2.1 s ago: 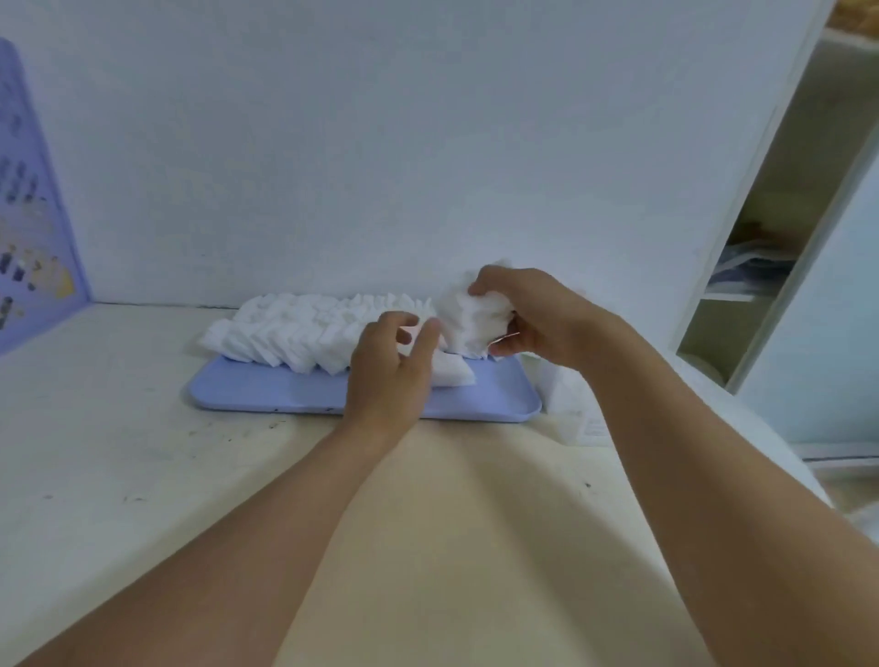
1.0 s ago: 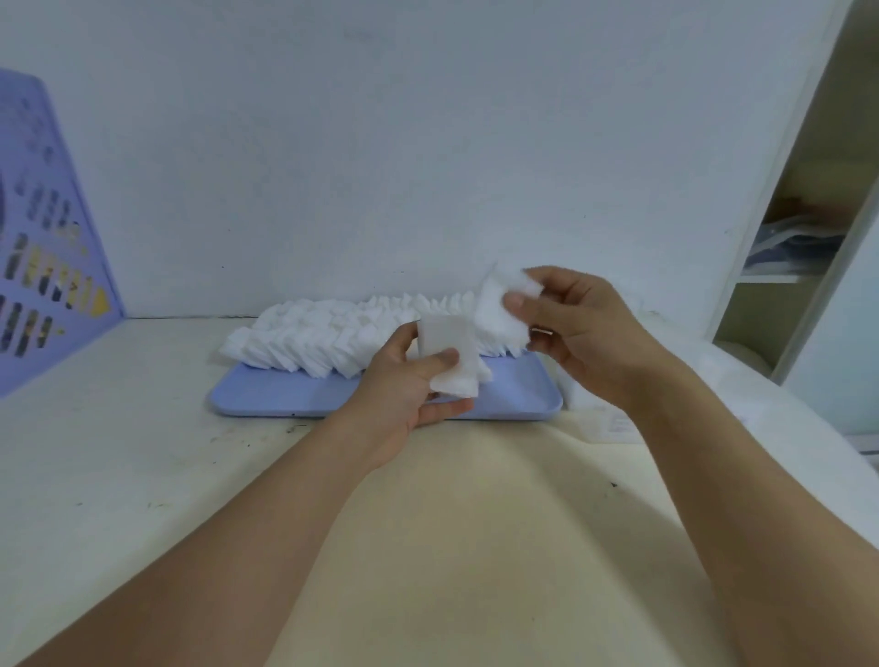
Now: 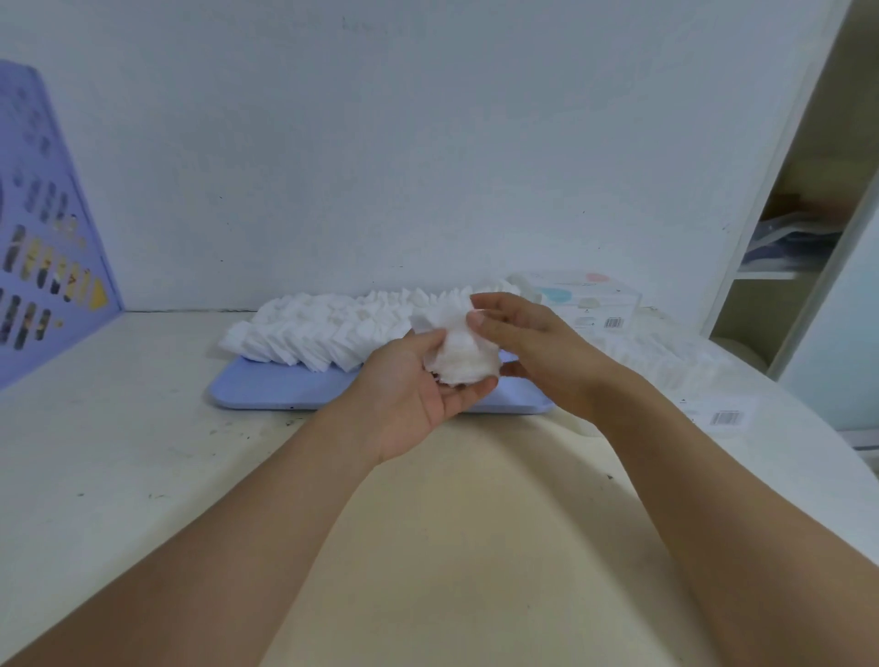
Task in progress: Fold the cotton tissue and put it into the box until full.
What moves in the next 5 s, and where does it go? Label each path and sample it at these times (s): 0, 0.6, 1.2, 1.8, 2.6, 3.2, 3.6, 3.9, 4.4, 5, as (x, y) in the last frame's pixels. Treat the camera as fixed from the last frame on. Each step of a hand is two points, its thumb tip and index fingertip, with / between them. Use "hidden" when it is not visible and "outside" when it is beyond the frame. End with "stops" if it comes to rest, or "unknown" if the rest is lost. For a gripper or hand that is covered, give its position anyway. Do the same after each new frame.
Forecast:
stack of white cotton tissues: (460, 347) (453, 338) (462, 331) (461, 336) (462, 342) (443, 338) (462, 326) (455, 340) (462, 331) (465, 315)
left hand: (447, 334)/(474, 331) (428, 330)/(470, 335) (442, 337)/(461, 310) (437, 307)/(445, 316) (428, 304)/(467, 320) (423, 316)/(450, 320) (431, 322)/(424, 323) (441, 337)/(457, 330) (470, 351)/(463, 321) (461, 354)/(446, 325)
right hand: (470, 315)/(460, 308) (472, 351)/(459, 320) (471, 334)/(455, 302) (464, 333)/(462, 318) (462, 335)/(453, 329) (454, 335)/(469, 330) (481, 298)/(480, 294) (468, 321)/(471, 319) (476, 316)/(475, 311) (504, 278)/(499, 285)

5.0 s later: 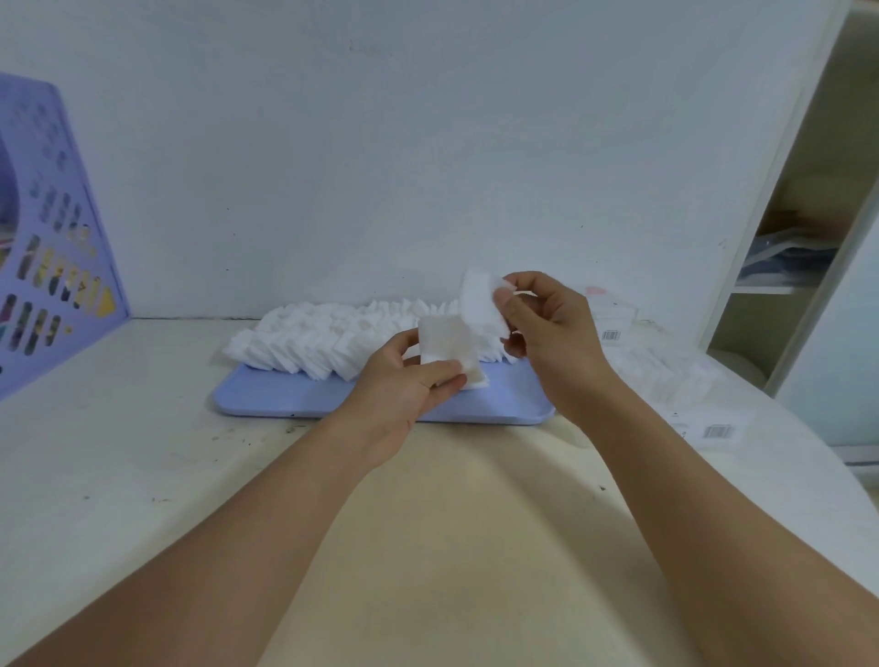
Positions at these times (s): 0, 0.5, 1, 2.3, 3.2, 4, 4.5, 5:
stack of white cotton tissues: (463, 327) (449, 358) (364, 341) (448, 348) (434, 370) (571, 335) (692, 360) (695, 397)
left hand: (459, 365)/(444, 336) (442, 361)/(451, 340) (368, 335)/(364, 325) (420, 346)/(451, 339) (437, 339)/(466, 344) (543, 381)/(504, 322) (633, 422)/(615, 407) (637, 423)/(605, 383)
right hand: (501, 293)/(495, 299) (463, 312)/(463, 292) (472, 348)/(501, 379) (449, 348)/(437, 300) (425, 288)/(439, 268) (561, 327)/(570, 340) (691, 346)/(701, 365) (666, 396)/(720, 389)

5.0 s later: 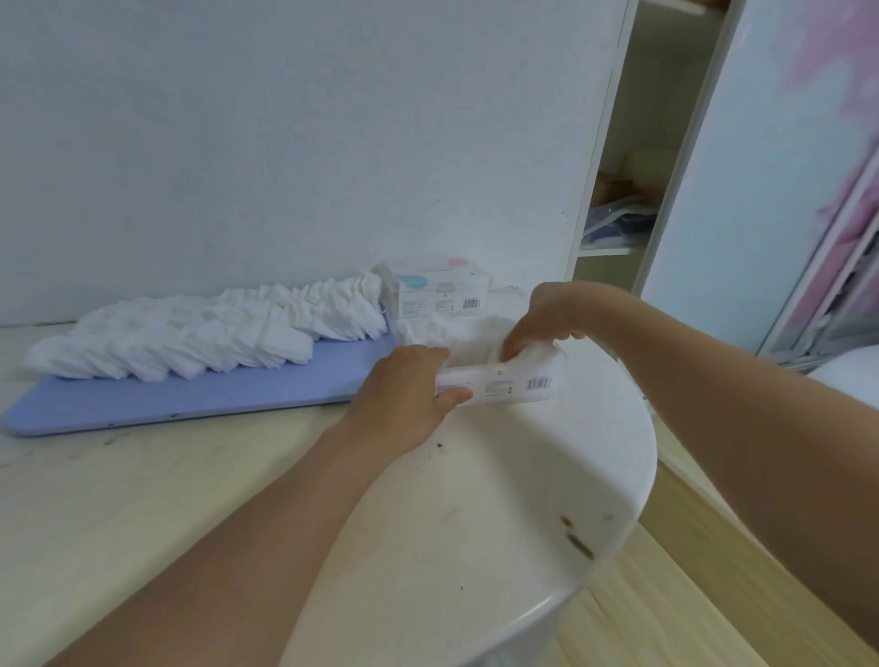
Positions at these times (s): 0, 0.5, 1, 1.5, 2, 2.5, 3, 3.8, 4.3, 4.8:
stack of white cotton tissues: (280, 340) (280, 340) (280, 340) (280, 340) (244, 344) (223, 336) (274, 295) (307, 320) (312, 331) (300, 334)
left hand: (470, 382)/(447, 349) (467, 385)/(442, 363) (345, 321)/(354, 301) (236, 407)/(187, 416) (207, 417)/(143, 426) (194, 398)/(123, 411) (153, 286)/(200, 316) (264, 365)/(273, 351) (252, 365)/(279, 350) (249, 355)/(268, 350)
right hand: (500, 355)/(541, 342) (495, 364)/(543, 312) (372, 312)/(379, 285) (216, 364)/(270, 353) (173, 371)/(232, 348) (198, 344)/(209, 333) (222, 289)/(223, 283) (274, 327)/(270, 320) (284, 337)/(274, 329) (277, 319)/(271, 310)

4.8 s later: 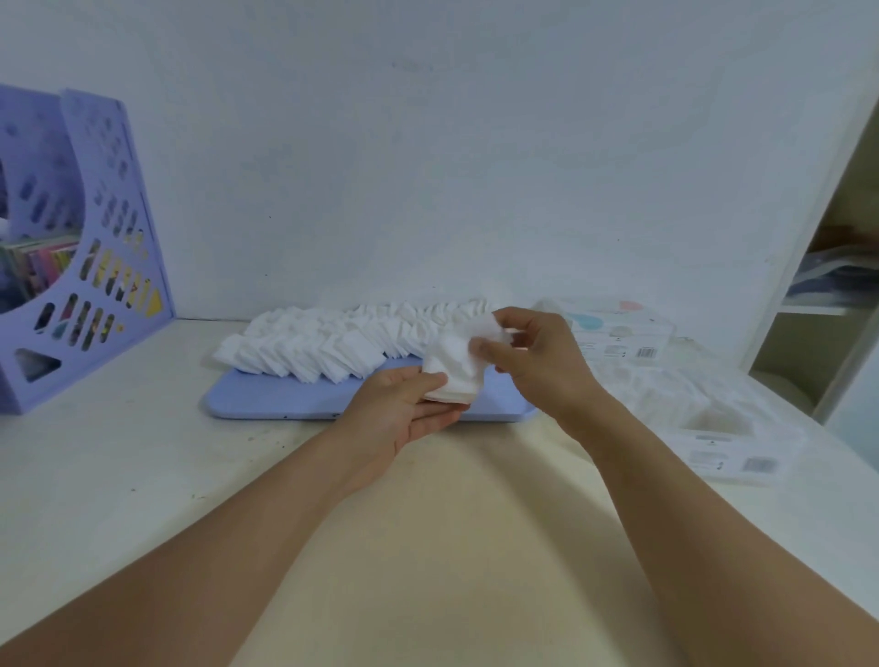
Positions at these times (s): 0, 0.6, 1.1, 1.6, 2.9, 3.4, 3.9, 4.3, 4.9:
stack of white cotton tissues: (460, 359) (462, 369) (445, 376) (704, 350) hidden hidden hidden hidden hidden
thick stack of white cotton tissues: (347, 355) (347, 355) (347, 355) (347, 355) (347, 355) (347, 355) (333, 352) (345, 331) (482, 364)
left hand: (446, 376)/(458, 374) (439, 371)/(462, 373) (431, 358)/(443, 344) (649, 390)/(618, 338) (631, 432)/(614, 426) (336, 362)/(351, 362) (270, 379)/(271, 378) (280, 376)/(281, 382) (477, 350)/(485, 346)
right hand: (476, 346)/(471, 336) (466, 363)/(461, 320) (430, 349)/(441, 307) (698, 335)/(695, 343) (643, 419)/(699, 369) (424, 380)/(437, 371) (323, 371)/(362, 352) (361, 347)/(381, 355) (465, 335)/(473, 316)

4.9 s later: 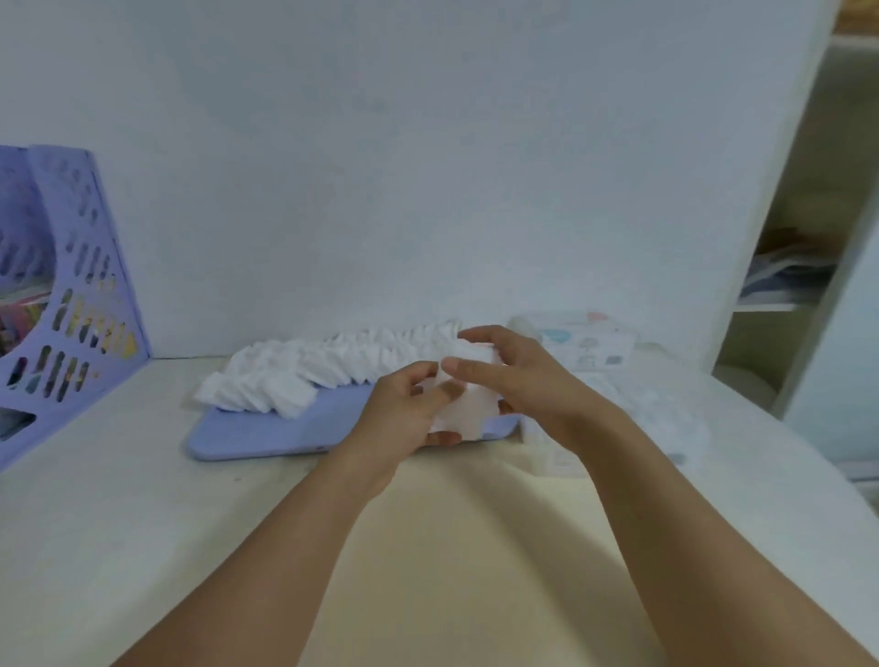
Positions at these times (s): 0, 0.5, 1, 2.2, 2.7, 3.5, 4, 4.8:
thick stack of white cotton tissues: (467, 389) (494, 383) (499, 388) (496, 379) (496, 380) (491, 391) (489, 384) (496, 381)
left hand: (461, 377)/(469, 372) (479, 413)/(486, 382) (473, 411)/(497, 394) (475, 401)/(496, 385) (473, 408)/(494, 390) (469, 405)/(486, 385) (469, 405)/(485, 393) (473, 406)/(491, 400)
right hand: (448, 364)/(456, 344) (502, 365)/(491, 356) (503, 374)/(497, 365) (498, 371)/(502, 356) (502, 372)/(504, 359) (490, 388)/(492, 377) (496, 381)/(498, 368) (506, 369)/(501, 356)

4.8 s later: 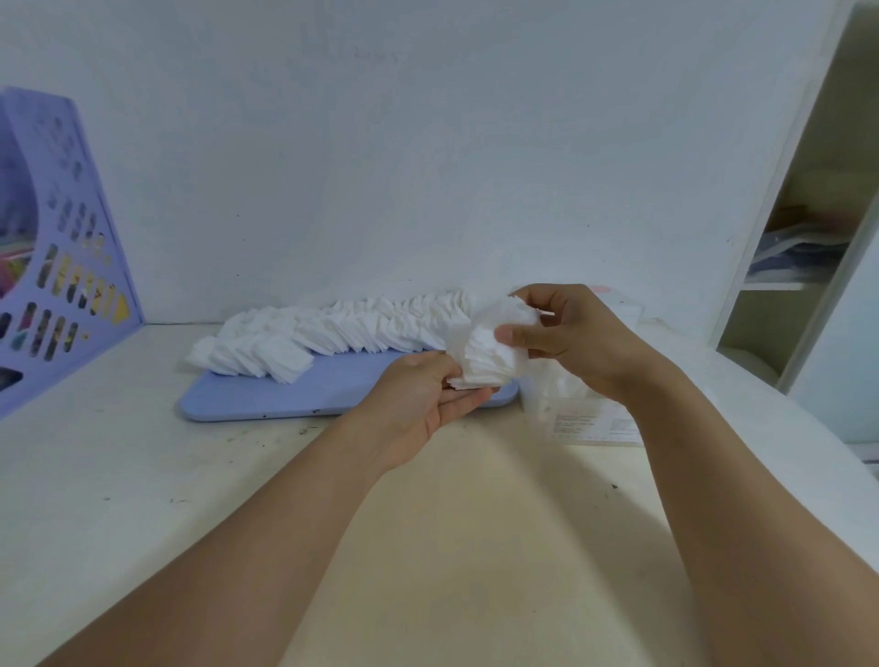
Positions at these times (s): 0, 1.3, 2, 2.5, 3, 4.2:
thick stack of white cotton tissues: (489, 344) (501, 331) (488, 355) (492, 366) (488, 360) (478, 356)
left hand: (465, 370)/(484, 365) (462, 361)/(466, 350) (467, 373)/(492, 363) (465, 386)/(489, 377) (467, 377)/(492, 368) (457, 338)/(476, 351)
right hand: (499, 331)/(495, 319) (523, 312)/(506, 299) (489, 345)/(480, 332) (491, 354)/(484, 351) (484, 346)/(485, 337) (483, 342)/(477, 336)

